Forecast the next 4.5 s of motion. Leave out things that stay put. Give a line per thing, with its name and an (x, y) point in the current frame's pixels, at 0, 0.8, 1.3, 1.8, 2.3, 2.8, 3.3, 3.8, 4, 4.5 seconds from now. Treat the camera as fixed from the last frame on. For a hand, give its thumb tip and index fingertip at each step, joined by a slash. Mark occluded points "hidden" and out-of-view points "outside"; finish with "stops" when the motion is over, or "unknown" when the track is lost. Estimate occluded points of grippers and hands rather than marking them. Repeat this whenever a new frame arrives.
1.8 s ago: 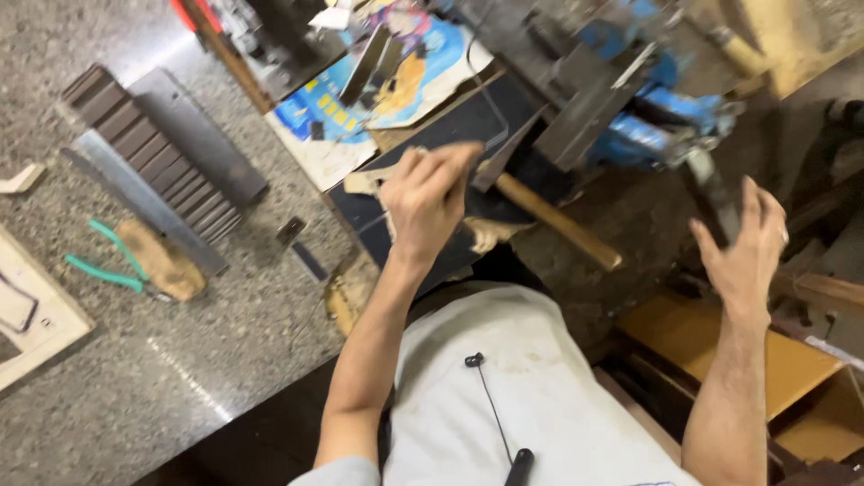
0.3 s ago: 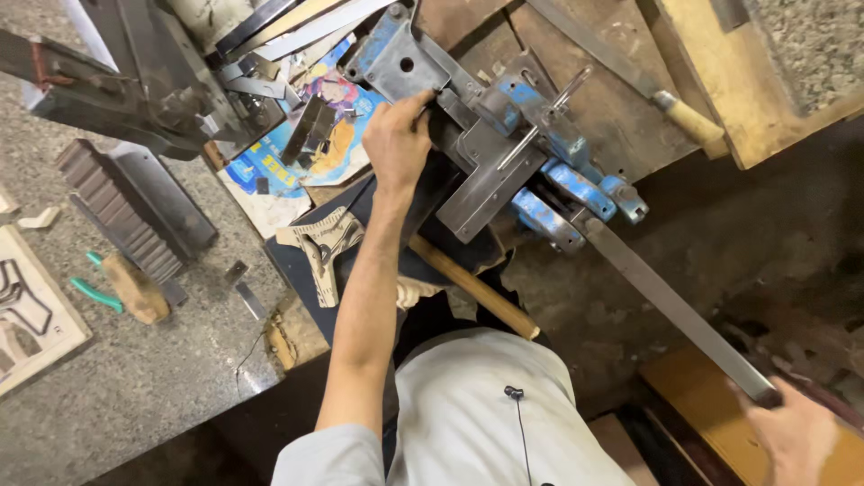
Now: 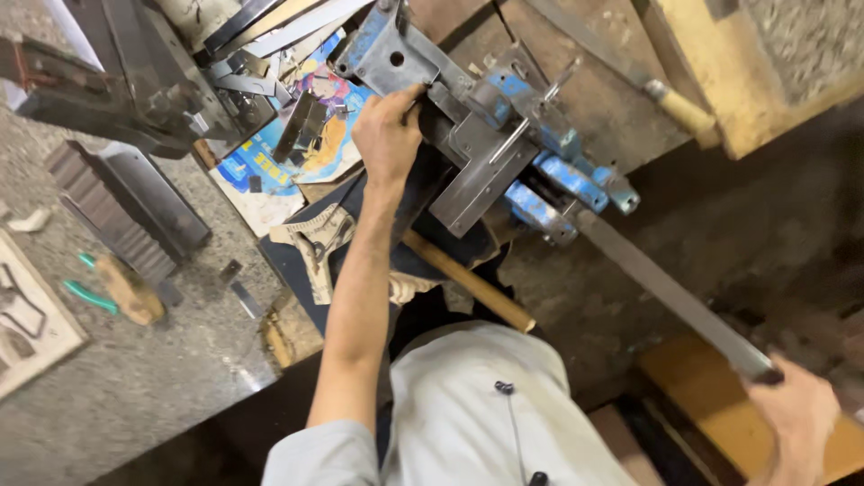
bent steel strip: (421, 89) (411, 73) (403, 83) (254, 232) (237, 348) (212, 318) (176, 330) (236, 341) (244, 346) (250, 356)
Y-shaped plywood template: (315, 243) (315, 243) (315, 243) (315, 243) (315, 243) (315, 243) (307, 270) (300, 328) (306, 333) (314, 342)
long steel lever of the blue bender: (675, 294) (650, 284) (652, 285) (594, 288) stops
left hand: (418, 104)/(419, 85) (410, 95)/(415, 76) (402, 98)/(416, 82) (342, 258)/(369, 261) (209, 376)/(180, 345) (205, 337)/(204, 319) (172, 352)/(175, 329) (229, 357)/(240, 328) (243, 360)/(246, 331) (243, 368)/(255, 339)
right hand: (733, 359)/(759, 359) (697, 349)/(714, 346) (696, 357)/(719, 352) (616, 324)/(626, 299) (295, 345)/(279, 342) (306, 272)/(311, 234) (315, 297)/(295, 252) (321, 341)/(265, 319) (326, 345)/(275, 321) (333, 354)/(284, 335)

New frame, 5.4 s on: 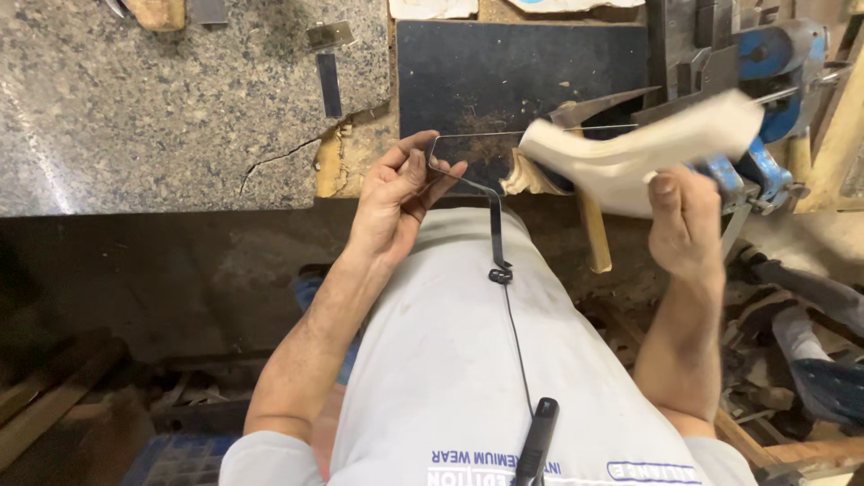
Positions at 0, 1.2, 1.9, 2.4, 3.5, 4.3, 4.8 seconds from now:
bent steel strip: (439, 151) (445, 149) (439, 157) (441, 146) (452, 143) (482, 169) (476, 177)
Y-shaped plywood template: (641, 159) (558, 163) (529, 172) (517, 180) (524, 182) (535, 211) (530, 216)
left hand: (417, 154)/(434, 139) (425, 153)/(439, 135) (423, 167)/(447, 148) (418, 168)/(440, 154) (443, 157)/(456, 136) (460, 203)/(460, 162) (459, 215)/(453, 173)
right hand: (652, 172)/(623, 151) (618, 145)/(629, 120) (563, 159)/(577, 128) (541, 232)/(553, 226) (555, 201)/(573, 149) (555, 231)/(591, 182) (554, 238)/(589, 189)

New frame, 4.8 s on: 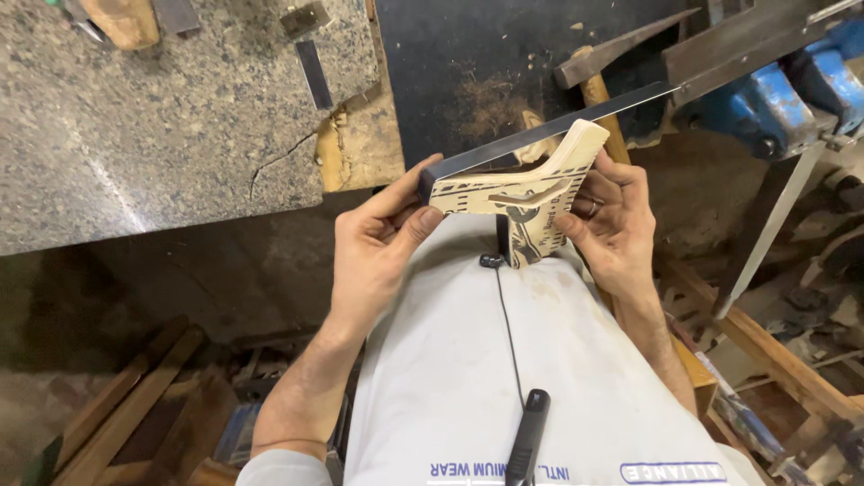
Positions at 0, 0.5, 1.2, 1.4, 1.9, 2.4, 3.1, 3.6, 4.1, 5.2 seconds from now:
bent steel strip: (452, 167) (438, 134) (705, 124) (789, 11) outside outside outside outside outside (569, 83)
Y-shaped plywood template: (531, 196) (530, 114) (526, 81) stops
long steel lever of the blue bender: (767, 232) (767, 232) (767, 232) (767, 232) (687, 241) (680, 285) (669, 273) (687, 284) (688, 273) (770, 232)
left hand: (437, 213)/(429, 165) (440, 186)/(439, 160) (635, 181)/(711, 141) (712, 105)/(798, 82) outside outside outside outside outside (516, 114)/(550, 28)
right hand: (556, 219)/(593, 160) (563, 129)/(580, 82) (689, 190)/(704, 170) (811, 130)/outside (711, 290)/(716, 300) (720, 340)/(732, 332) (707, 321)/(720, 316) (710, 323)/(726, 311) (708, 299)/(721, 300) (606, 130)/(616, 105)

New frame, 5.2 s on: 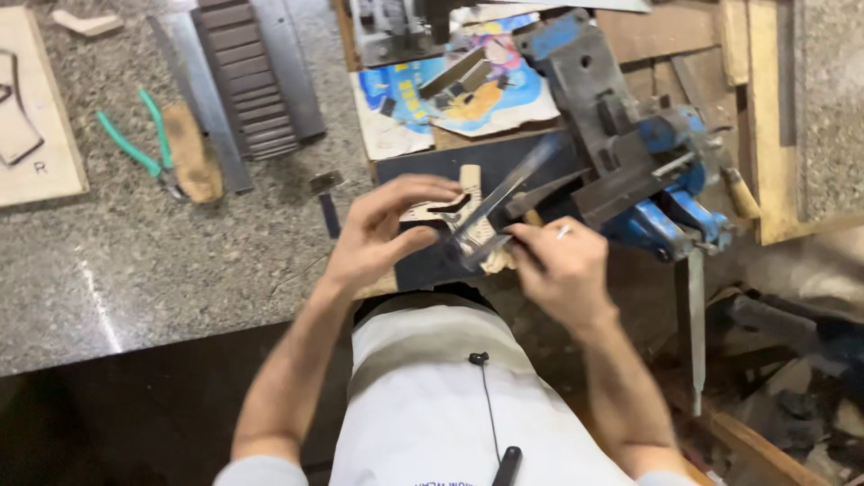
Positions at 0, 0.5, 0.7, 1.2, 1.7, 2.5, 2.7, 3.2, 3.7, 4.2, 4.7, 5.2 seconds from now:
bent steel strip: (475, 219) (293, 204) (304, 205) (337, 224) (366, 237) (390, 237) (392, 235) (412, 214) (587, 232) (632, 90) (615, 73) (605, 68)
Y-shaped plywood template: (459, 209) (459, 209) (473, 201) (418, 223) (436, 236) (464, 248) (465, 246) (480, 221) stops
long steel lever of the blue bender: (694, 331) (694, 331) (694, 331) (694, 331) (694, 331) (694, 331) (694, 331) (694, 331) (694, 331) (694, 331) (667, 372) (654, 360)
left hand: (442, 237)/(453, 195) (288, 219)/(273, 195) (294, 218)/(283, 193) (346, 257)/(321, 224) (370, 278)/(349, 243) (360, 269)/(375, 253) (361, 266)/(378, 251) (408, 275)/(398, 258) (544, 268)/(547, 255) (597, 95)/(618, 90) (587, 76)/(610, 63) (583, 79)/(599, 72)
right hand: (510, 244)/(510, 229) (446, 237)/(475, 205) (460, 220)/(489, 176) (397, 253)/(424, 185) (419, 267)/(436, 209) (448, 281)/(471, 223) (448, 279)/(473, 219) (463, 244)/(484, 202) (620, 203)/(605, 190) (693, 317)/(724, 303) (722, 440)/(741, 450) (691, 416)/(703, 414)

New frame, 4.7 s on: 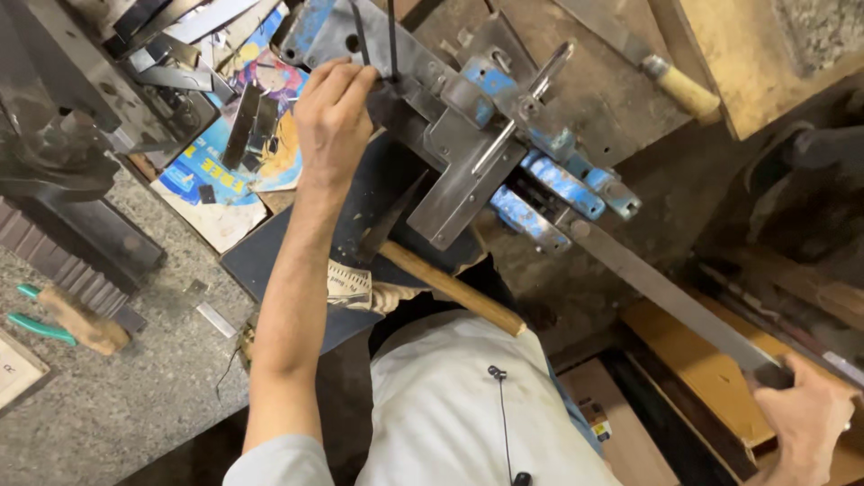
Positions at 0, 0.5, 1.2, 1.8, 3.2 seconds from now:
bent steel strip: (389, 65) (376, 63) (382, 69) (286, 308) (79, 475)
Y-shaped plywood template: (347, 286) (347, 286) (347, 286) (347, 286) (136, 444)
long steel lever of the blue bender: (678, 304) (659, 294) (662, 293) (673, 281) (673, 281)
left hand: (360, 88)/(370, 64) (360, 92)/(368, 76) (359, 97)/(369, 76) (262, 336)/(260, 342) outside/(104, 476)
right hand: (753, 371)/(779, 376) (710, 351)/(729, 343) (702, 345)/(721, 342) (495, 316)/(497, 295) (154, 462)/outside

